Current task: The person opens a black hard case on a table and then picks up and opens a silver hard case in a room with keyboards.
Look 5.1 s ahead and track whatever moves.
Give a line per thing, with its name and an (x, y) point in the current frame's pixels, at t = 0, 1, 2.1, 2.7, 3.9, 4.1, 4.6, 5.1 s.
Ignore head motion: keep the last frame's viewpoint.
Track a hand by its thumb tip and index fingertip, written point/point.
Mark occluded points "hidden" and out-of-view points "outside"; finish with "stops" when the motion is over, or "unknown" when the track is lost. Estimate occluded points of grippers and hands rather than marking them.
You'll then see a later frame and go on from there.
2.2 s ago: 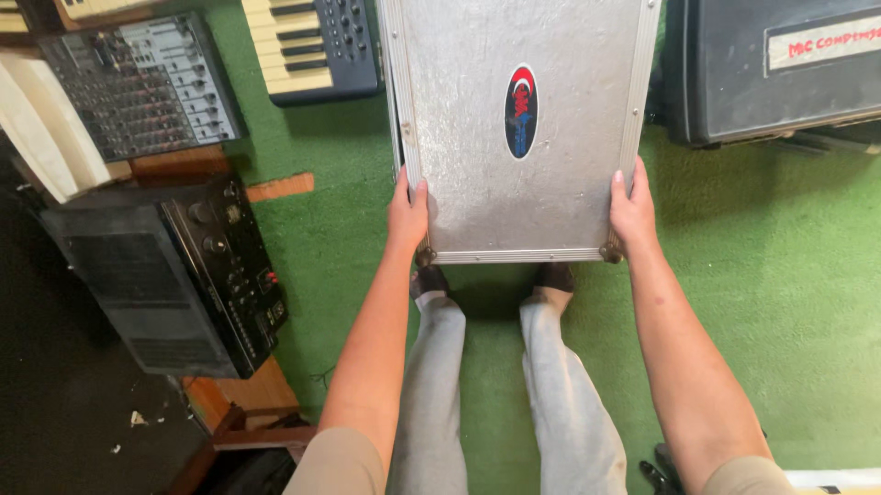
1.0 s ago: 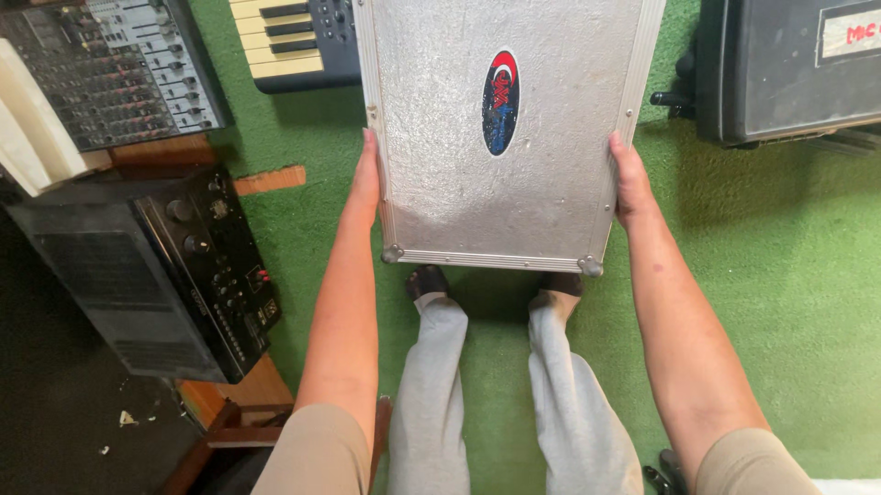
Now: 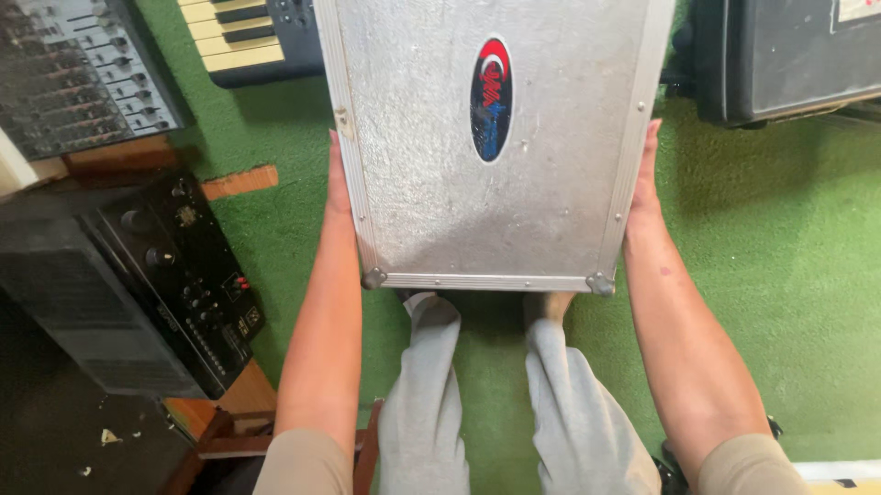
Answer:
silver hard case lid with oval sticker: (493, 103) (880, 179) hidden outside outside outside (106, 468) (92, 421)
left hand: (327, 135)/(362, 117) (391, 204)/(435, 119) unknown
right hand: (659, 122)/(606, 103) outside unknown

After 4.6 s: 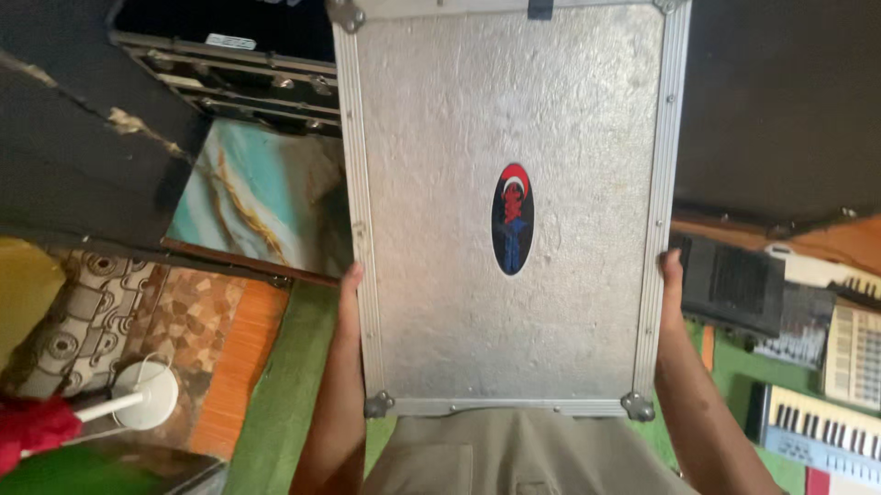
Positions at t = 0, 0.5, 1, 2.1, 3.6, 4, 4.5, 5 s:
silver hard case lid with oval sticker: (512, 213) (534, 199) (530, 197) (525, 181) (499, 184) (501, 183) (499, 184) (508, 184)
left hand: (357, 268)/(380, 259) (404, 197)/(426, 201) (420, 192)/(439, 200) (418, 209)/(414, 210) (394, 223)/(381, 227) (394, 223)/(382, 227) (394, 222)/(382, 227) (400, 224)/(391, 223)
right hand: (675, 255)/(626, 247) (646, 251)/(622, 245) (627, 232)/(612, 235) (615, 252)/(607, 246) (558, 286)/(584, 269) (565, 283)/(583, 266) (557, 281)/(597, 261) (567, 279)/(587, 262)

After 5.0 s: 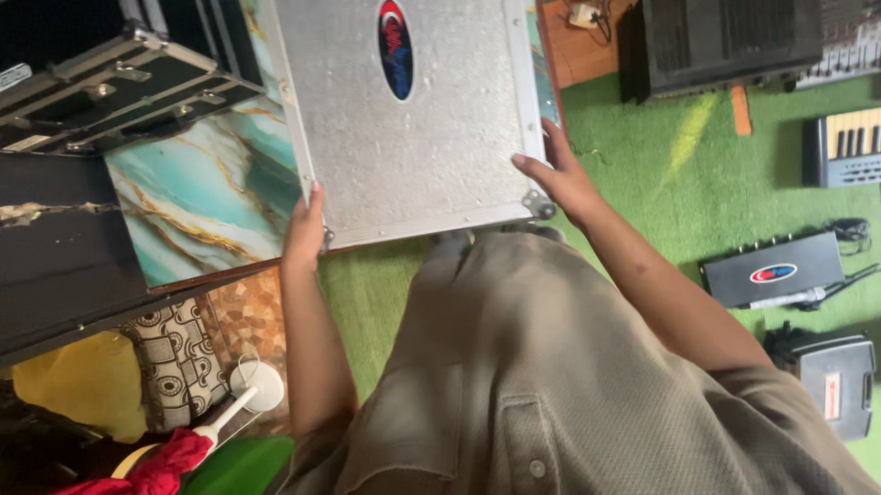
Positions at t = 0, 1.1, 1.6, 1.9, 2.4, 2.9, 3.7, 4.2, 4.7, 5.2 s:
silver hard case lid with oval sticker: (402, 71) (411, 53) (422, 40) (421, 46) (405, 58) (378, 55) (379, 61) (395, 63) (423, 67) (430, 72)
left hand: (315, 183)/(314, 180) (322, 158)/(309, 135) (302, 107)/(288, 82) (297, 86)/(287, 60) (288, 116)/(253, 85) (336, 212)/(301, 214) (321, 217)/(292, 215) (262, 161)/(236, 142) (262, 37)/outside (291, 24)/outside
right hand: (516, 158)/(539, 117) (535, 86)/(545, 52) (531, 121)/(557, 85) (504, 151)/(535, 110) (513, 129)/(574, 80) outside outside (574, 3)/outside (576, 159)/(609, 143) (558, 181)/(591, 167)

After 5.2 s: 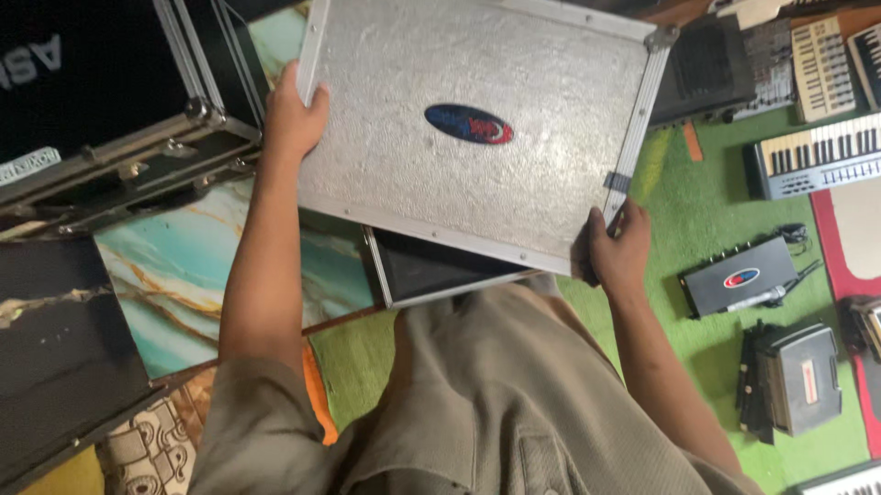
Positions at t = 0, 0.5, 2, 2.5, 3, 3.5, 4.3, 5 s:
silver hard case lid with oval sticker: (468, 125) (454, 137) (465, 154) (474, 166) (470, 165) (461, 167) stops
left hand: (323, 87)/(300, 59) (400, 208)/(342, 179) (385, 214)/(332, 195) (372, 149)/(340, 125) (375, 148)/(339, 125) (362, 223)/(344, 198) (357, 235)/(338, 212) (360, 229)/(336, 204)
right hand: (596, 214)/(621, 199) (569, 106)/(607, 48) unknown

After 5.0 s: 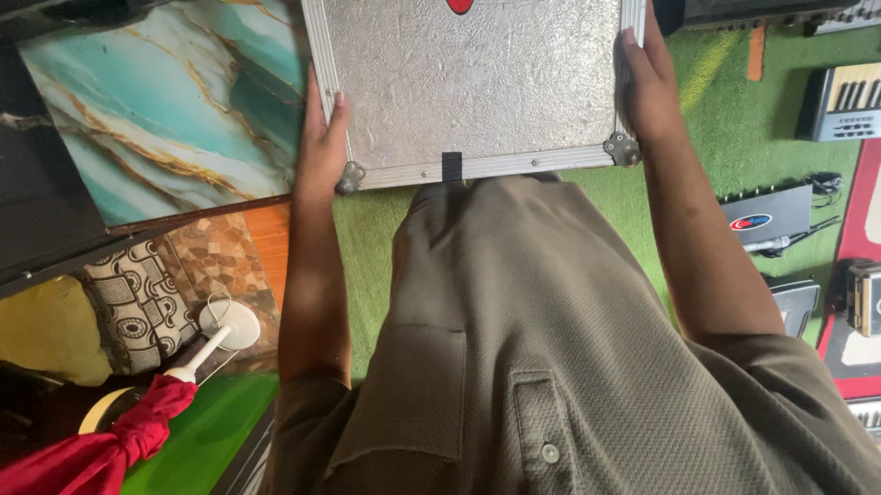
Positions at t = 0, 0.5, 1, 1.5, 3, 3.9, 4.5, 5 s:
silver hard case lid with oval sticker: (468, 41) (460, 43) (461, 45) (455, 37) outside outside outside (479, 22)
left hand: (341, 97)/(316, 61) (339, 101)/(312, 61) (344, 122)/(331, 96) (331, 156)/(339, 148) (396, 145)/(393, 141) (360, 150)/(351, 150) (305, 99)/(307, 90) (315, 93)/(321, 84)
right hand: (627, 41)/outside (625, 37)/outside (624, 56)/(618, 32) (614, 79)/(600, 75) outside outside outside (740, 74)/(719, 51)

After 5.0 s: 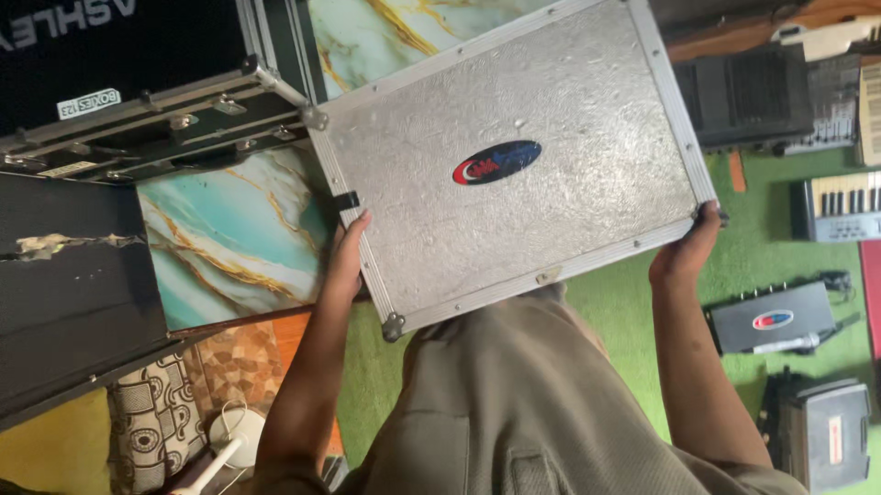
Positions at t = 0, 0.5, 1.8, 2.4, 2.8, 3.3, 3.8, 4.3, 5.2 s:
silver hard case lid with oval sticker: (498, 164) (502, 141) (476, 155) (491, 159) (489, 158) (493, 157) (491, 161) stops
hard case base with black lining: hidden hidden (488, 274) (502, 271) (502, 271) (502, 271) (502, 271) (502, 271) (499, 257)
left hand: (364, 216)/(367, 206) (355, 162)/(360, 157) (333, 248)/(333, 234) (347, 195)/(329, 175) (334, 195)/(322, 170) (346, 188)/(337, 169) (349, 185)/(345, 182) (332, 231)/(339, 221) (339, 241)/(349, 236)
right hand: (714, 204)/(695, 184) (700, 221)/(687, 201) (667, 185)/(650, 171) (660, 142)/(656, 113) (670, 134)/(661, 108) (664, 130)/(656, 111) (662, 128)/(657, 130) (670, 193)/(652, 182) (663, 198)/(654, 187)

